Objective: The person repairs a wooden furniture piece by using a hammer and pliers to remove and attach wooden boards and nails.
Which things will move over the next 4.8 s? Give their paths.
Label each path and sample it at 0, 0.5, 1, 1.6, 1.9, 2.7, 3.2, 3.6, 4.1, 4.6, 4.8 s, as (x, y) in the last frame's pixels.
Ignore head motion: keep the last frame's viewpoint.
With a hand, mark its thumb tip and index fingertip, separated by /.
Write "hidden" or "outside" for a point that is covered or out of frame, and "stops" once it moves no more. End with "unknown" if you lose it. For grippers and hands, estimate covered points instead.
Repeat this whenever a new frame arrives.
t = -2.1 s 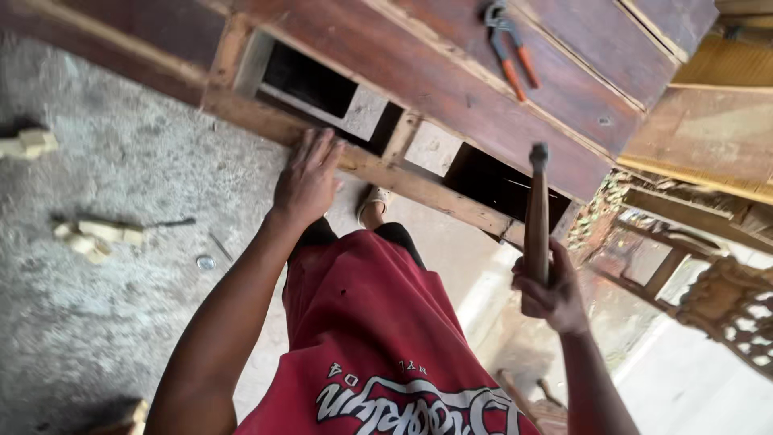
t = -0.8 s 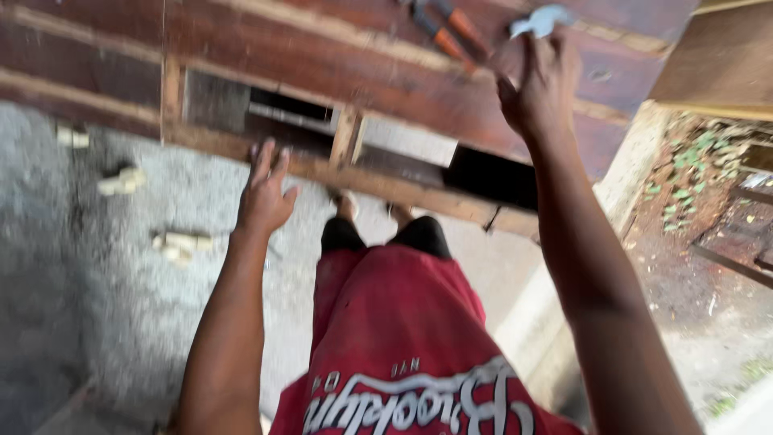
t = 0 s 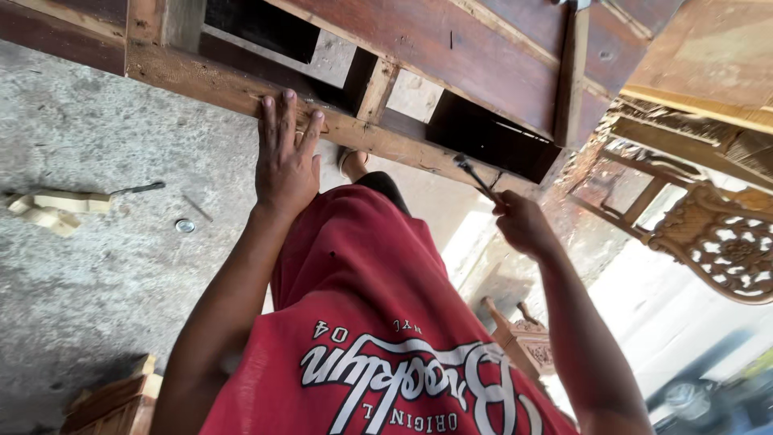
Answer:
claw hammer with light wooden handle: (571, 66) (571, 66) (571, 66) (571, 66) (571, 66) (571, 66) (571, 66) (571, 66) (571, 65) (540, 77) (469, 60)
orange-handled pincers: (482, 184) (469, 168) (467, 180) (490, 232) (505, 168) (383, 17) outside outside stops
left hand: (322, 158)/(321, 114) (322, 154)/(320, 109) (341, 124)/(343, 101) (340, 125)/(345, 95) (329, 211)/(324, 189) (192, 220)/(198, 216) (30, 208)/(18, 201) (9, 185)/(8, 175) outside outside outside
right hand: (498, 217)/(493, 208) (500, 186)/(488, 182) (479, 211)/(477, 173) (487, 258)/(491, 227) (501, 200)/(508, 161) (383, 77)/(383, 20) outside (305, 40)/outside (543, 129)/(572, 113) (502, 113)/(509, 115) (425, 120)/(442, 112)

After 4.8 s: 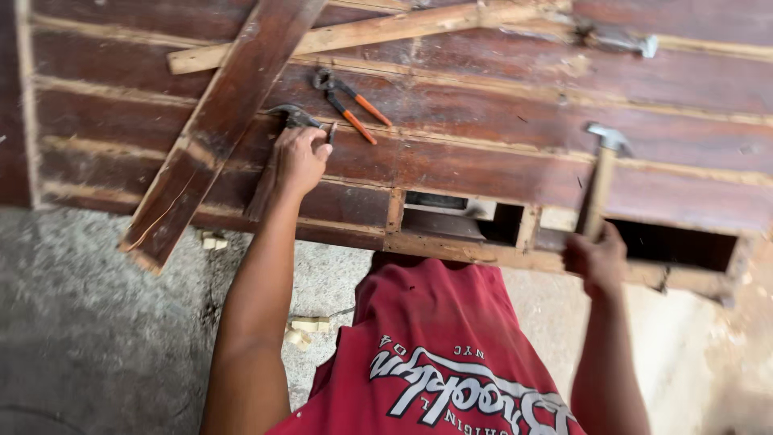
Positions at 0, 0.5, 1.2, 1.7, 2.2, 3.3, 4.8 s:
claw hammer with light wooden handle: (597, 193) (528, 207) (673, 304) outside outside outside (626, 364)
wooden-handled chisel: (618, 40) (618, 40) (618, 40) (618, 40) (589, 46) outside (524, 231)
left hand: (325, 147)/(319, 132) (292, 132)/(296, 118) (384, 172)/(383, 158) (542, 195)/(538, 189) (578, 23)/(544, 42) outside (505, 234)/(498, 217)
right hand: (570, 239)/(583, 230) (515, 269)/(541, 241) (637, 351)/(659, 334) (771, 417)/outside (755, 369)/(754, 373) (771, 358)/(770, 358) (589, 370)/(600, 366)

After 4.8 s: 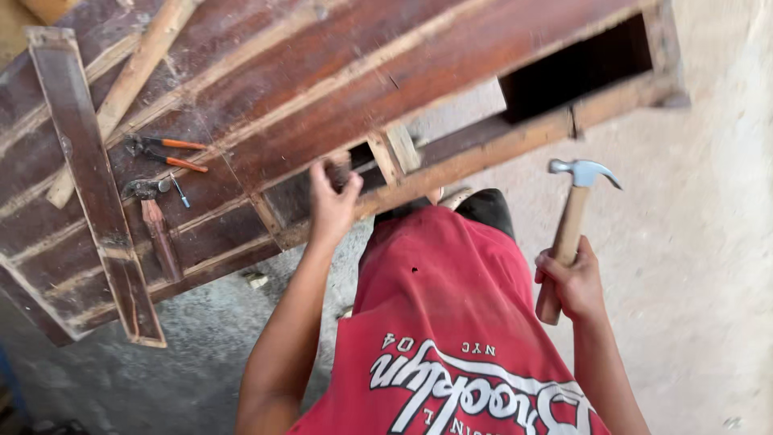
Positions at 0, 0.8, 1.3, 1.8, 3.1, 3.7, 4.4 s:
claw hammer with light wooden handle: (569, 232) (475, 284) (403, 266) (390, 232) (423, 296) (396, 279) (407, 256)
wooden-handled chisel: (338, 169) (403, 171) (388, 167) (397, 162) (392, 161) (404, 170) (402, 172)
left hand: (359, 172)/(343, 158) (418, 184)/(420, 175) (401, 177)/(410, 175) (406, 172)/(416, 170) (401, 153)/(406, 151) (418, 177)/(416, 174) (417, 172)/(419, 171)
right hand: (541, 255)/(558, 244) (455, 287)/(472, 282) (380, 251)/(406, 257) (369, 233)/(394, 233) (401, 277)/(426, 280) (374, 277)/(398, 271) (392, 249)/(421, 254)

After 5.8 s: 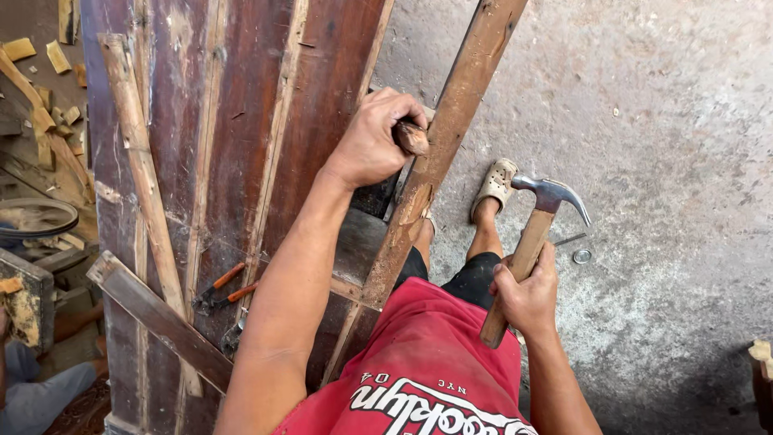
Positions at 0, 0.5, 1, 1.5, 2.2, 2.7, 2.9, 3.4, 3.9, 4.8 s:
claw hammer with light wooden handle: (527, 251) (526, 256) (454, 222) (531, 250) (477, 247) (485, 235) (519, 258) (527, 292) (450, 200) (272, 83)
wooden-handled chisel: (401, 130) (398, 151) (404, 136) (409, 151) (405, 154) (396, 146) (317, 129) (302, 199) (313, 204) (316, 211)
left hand: (424, 134)/(418, 129) (430, 165)/(428, 157) (424, 145)/(424, 137) (413, 147)/(423, 138) (407, 148)/(414, 140) (415, 150)/(412, 138) (348, 122)/(348, 123) (344, 199)/(266, 153) (331, 190)/(279, 154) (323, 174)/(281, 153)
right hand: (499, 263)/(521, 245) (495, 265)/(519, 244) (444, 239)/(476, 212) (462, 250)/(493, 226) (451, 247)/(472, 238) (454, 247)/(479, 221) (496, 265)/(529, 234) (545, 304)/(509, 259) (458, 235)/(424, 195) (280, 116)/(259, 94)

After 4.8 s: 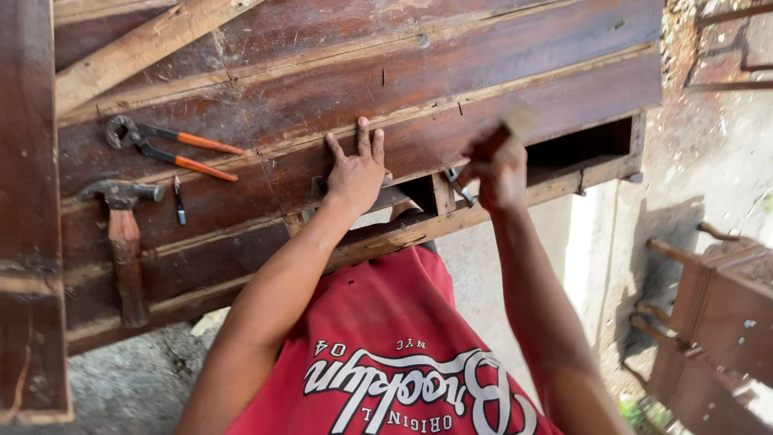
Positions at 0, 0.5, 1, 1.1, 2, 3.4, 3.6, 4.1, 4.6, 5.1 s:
claw hammer with light wooden handle: (486, 155) (489, 158) (454, 128) (484, 159) (448, 154) (383, 264) (360, 230) (330, 202) (335, 205) (342, 202)
wooden-handled chisel: (353, 182) (359, 180) (357, 189) (356, 185) (359, 185) (281, 207) (287, 196) stops
left hand: (387, 172)/(378, 129) (382, 175)/(380, 131) (382, 179)/(380, 136) (381, 176)/(380, 133) (391, 175)/(384, 133) (301, 213)/(269, 149) (300, 215)/(271, 143) (299, 219)/(267, 144) stops
right hand: (463, 163)/(469, 143) (461, 166)/(472, 141) (439, 151)/(451, 135) (455, 165)/(467, 146) (422, 150)/(444, 124) (382, 284)/(377, 270) (361, 253)/(359, 246) (330, 222)/(321, 188) (344, 219)/(329, 196) (343, 215)/(328, 201)

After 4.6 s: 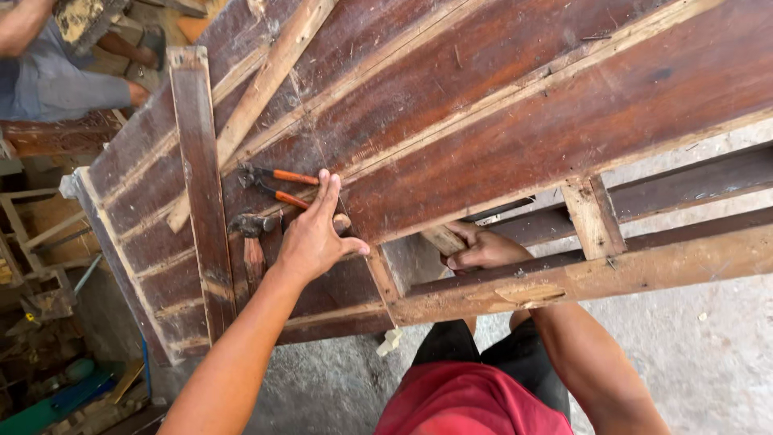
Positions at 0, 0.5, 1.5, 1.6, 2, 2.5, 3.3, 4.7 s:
claw hammer with light wooden handle: (444, 239) (459, 237) (494, 256) (491, 260) (475, 242) (564, 352) outside hidden
wooden-handled chisel: (330, 224) (331, 231) (332, 230) (334, 237) (332, 227) (332, 230) (331, 165) (331, 165)
long reddish-brown wooden board: (568, 130) (568, 130) (568, 130) (568, 130) (568, 130) (568, 130) (683, 63) outside
left hand: (371, 255)/(334, 174) (369, 257)/(333, 178) (371, 261)/(335, 180) (371, 262)/(336, 183) (368, 256)/(333, 176) (366, 249)/(330, 173) (527, 185)/(575, 81) (519, 188)/(591, 93)
right hand: (454, 258)/(439, 229) (454, 252)/(443, 236) (464, 248)/(454, 237) (460, 247)/(453, 234) (478, 263)/(467, 250) (565, 401)/(574, 345) outside unknown

